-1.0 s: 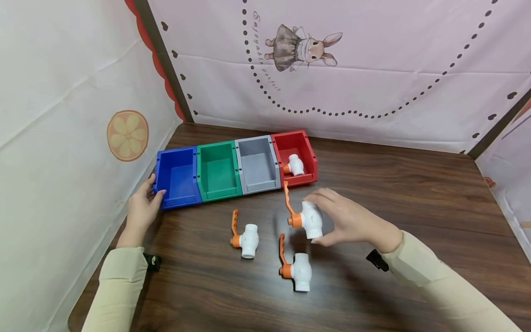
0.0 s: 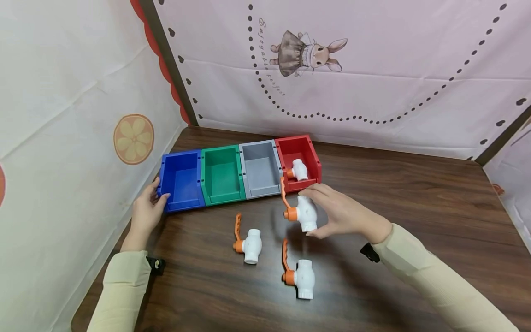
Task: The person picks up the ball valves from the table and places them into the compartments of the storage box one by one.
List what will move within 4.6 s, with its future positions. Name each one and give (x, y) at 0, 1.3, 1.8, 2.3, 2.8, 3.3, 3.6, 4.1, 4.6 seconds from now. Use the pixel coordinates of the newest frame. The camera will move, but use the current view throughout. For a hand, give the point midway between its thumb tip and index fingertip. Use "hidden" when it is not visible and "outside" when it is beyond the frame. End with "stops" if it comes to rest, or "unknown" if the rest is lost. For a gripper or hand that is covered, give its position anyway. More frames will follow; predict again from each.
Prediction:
white ball valve with orange handle: (303, 213) (291, 200) (286, 193) (281, 187) (277, 177) (275, 175) (272, 173) (269, 169) (266, 170)
right hand: (301, 215) (289, 202) (284, 195) (279, 190) (275, 178) (273, 175) (269, 174) (266, 170) (263, 170)

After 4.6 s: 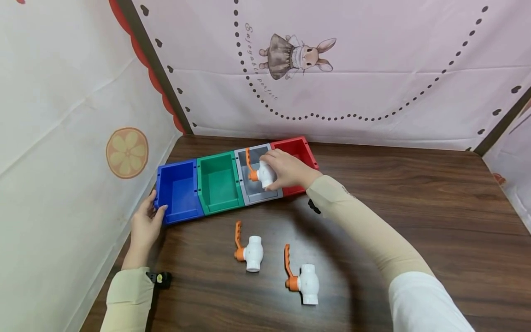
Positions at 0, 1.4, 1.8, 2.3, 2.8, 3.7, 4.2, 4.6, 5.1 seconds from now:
white ball valve with orange handle: (262, 174) (258, 176) (257, 176) (256, 178) (256, 179) (256, 181) stops

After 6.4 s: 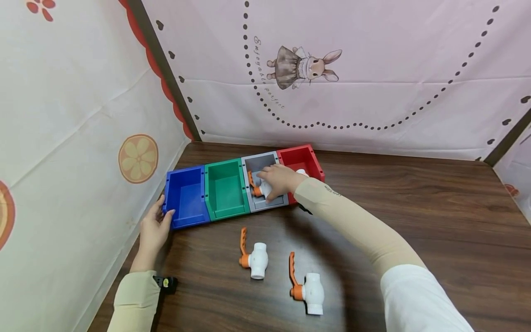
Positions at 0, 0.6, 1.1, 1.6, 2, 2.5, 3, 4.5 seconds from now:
right hand: (257, 189) (256, 186) (255, 187) (256, 188) (261, 189) (266, 192) (271, 200) (287, 230)

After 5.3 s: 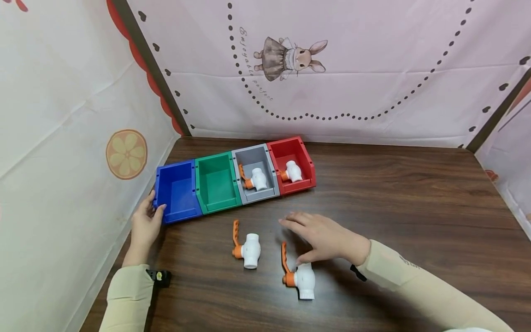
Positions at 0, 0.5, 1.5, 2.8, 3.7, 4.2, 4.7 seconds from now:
right hand: (285, 243) (289, 256) (292, 283) (298, 288) stops

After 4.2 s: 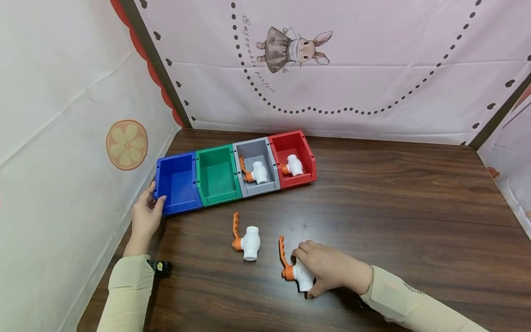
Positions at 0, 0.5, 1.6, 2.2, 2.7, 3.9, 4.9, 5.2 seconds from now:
white ball valve with orange handle: (299, 273) (298, 274) (298, 267) (295, 261) (293, 254) (286, 240) (273, 230) (269, 227)
right hand: (298, 279) (297, 281) (297, 274) (293, 266) (291, 258) (284, 243) (270, 232) (266, 229)

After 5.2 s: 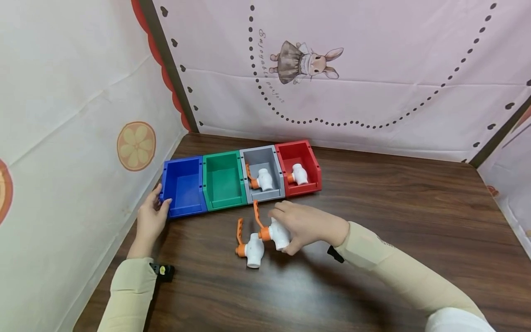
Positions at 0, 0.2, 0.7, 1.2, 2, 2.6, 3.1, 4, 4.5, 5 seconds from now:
white ball valve with orange handle: (275, 233) (273, 232) (271, 227) (262, 219) (252, 208) (245, 203) (241, 199) (229, 192) (226, 187) (225, 187)
right hand: (272, 235) (270, 234) (267, 229) (258, 222) (249, 210) (241, 206) (237, 202) (224, 193) (222, 188) (220, 187)

